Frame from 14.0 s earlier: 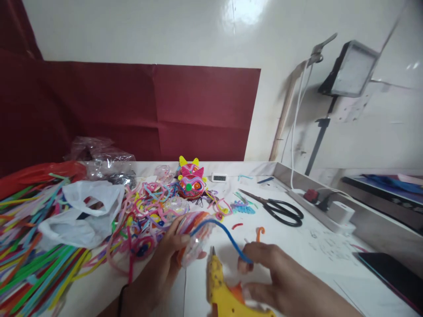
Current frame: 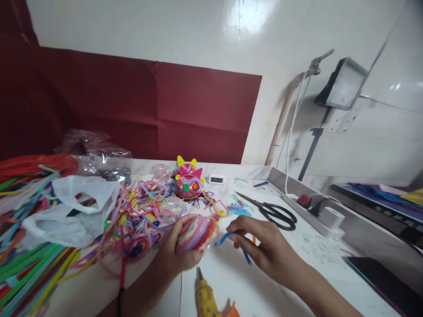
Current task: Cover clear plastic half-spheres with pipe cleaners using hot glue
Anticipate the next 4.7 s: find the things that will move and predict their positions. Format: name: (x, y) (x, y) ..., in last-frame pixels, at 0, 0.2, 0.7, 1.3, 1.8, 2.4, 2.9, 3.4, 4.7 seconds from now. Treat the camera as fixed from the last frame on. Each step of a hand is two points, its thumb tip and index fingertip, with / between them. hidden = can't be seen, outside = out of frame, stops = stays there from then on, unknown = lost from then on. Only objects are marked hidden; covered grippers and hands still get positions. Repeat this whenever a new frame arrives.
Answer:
clear half-sphere striped with pipe cleaners: (197, 235) (198, 237) (200, 239) (201, 240) (201, 242) (200, 243) (198, 243) (200, 244) (203, 253)
blue pipe cleaner: (232, 235) (227, 241) (227, 248) (228, 246) (226, 247) (224, 249) (223, 245) (221, 246) (226, 259)
left hand: (198, 251)/(196, 219) (199, 253)/(197, 219) (200, 256)/(199, 223) (202, 259)/(198, 223) (209, 263)/(199, 224) (204, 263)/(201, 225) (200, 261)/(198, 225) (201, 262)/(200, 225) (205, 279)/(207, 234)
right hand: (232, 236)/(227, 236) (230, 243)/(226, 244) (228, 248)/(227, 254) (224, 245)/(225, 252) (222, 244)/(223, 254) (220, 246)/(221, 256) (222, 244)/(224, 248) (222, 240)/(225, 249) (228, 263)/(236, 252)

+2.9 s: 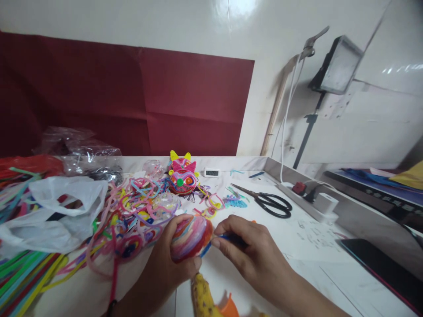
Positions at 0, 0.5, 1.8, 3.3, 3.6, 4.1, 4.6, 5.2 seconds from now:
clear half-sphere striped with pipe cleaners: (192, 240) (193, 240) (196, 249) (175, 235) (176, 238) (178, 242) (179, 247) (181, 252)
blue pipe cleaner: (216, 240) (214, 241) (219, 254) (201, 231) (199, 236) (203, 243) (206, 247) (208, 255)
left hand: (193, 258)/(191, 220) (193, 259)/(193, 221) (198, 276)/(200, 229) (181, 260)/(177, 208) (175, 267)/(177, 213) (178, 270)/(179, 218) (176, 278)/(181, 221) (170, 287)/(185, 226)
right hand: (215, 239)/(217, 243) (216, 235)/(219, 243) (220, 260)/(229, 246) (198, 229)/(213, 226) (197, 234)/(210, 230) (201, 245)/(214, 237) (205, 254)/(217, 245) (208, 271)/(216, 245)

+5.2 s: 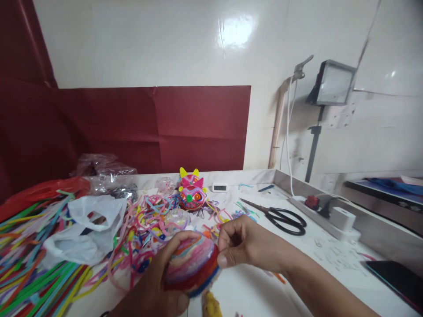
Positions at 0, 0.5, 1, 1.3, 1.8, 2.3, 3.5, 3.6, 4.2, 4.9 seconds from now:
clear half-sphere striped with pipe cleaners: (192, 266) (191, 262) (191, 260) (192, 255) (193, 256) (194, 254) (189, 260) (189, 261) (191, 266) (196, 269)
blue pipe cleaner: (216, 269) (215, 264) (213, 261) (211, 251) (211, 249) (212, 251) (212, 261) (212, 262) (215, 268) (221, 269)
left hand: (183, 301)/(194, 241) (190, 293)/(197, 238) (189, 294)/(198, 237) (183, 281)/(194, 236) (181, 274)/(194, 232) (180, 274)/(193, 232) (180, 293)/(192, 237) (180, 295)/(193, 237) (180, 307)/(192, 240) (189, 306)/(198, 243)
right hand: (215, 280)/(223, 259) (216, 276)/(222, 251) (212, 261)/(221, 247) (208, 253)/(219, 244) (209, 253)/(221, 245) (209, 251)/(220, 245) (210, 265)/(218, 250) (211, 263)/(219, 251) (214, 274)/(221, 256) (222, 271)/(225, 257)

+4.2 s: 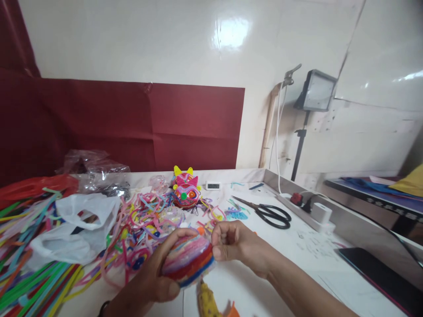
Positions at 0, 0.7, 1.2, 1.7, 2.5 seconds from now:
clear half-sphere striped with pipe cleaners: (188, 260) (193, 262) (193, 260) (191, 253) (177, 238)
blue pipe cleaner: (211, 260) (217, 261) (217, 258) (214, 246) (206, 219)
left hand: (178, 297)/(188, 236) (187, 295)/(194, 238) (185, 295)/(195, 237) (188, 279)/(193, 235) (177, 242)/(176, 219)
right hand: (211, 265)/(216, 249) (218, 262)/(219, 250) (216, 264)/(220, 249) (215, 243)/(221, 246) outside

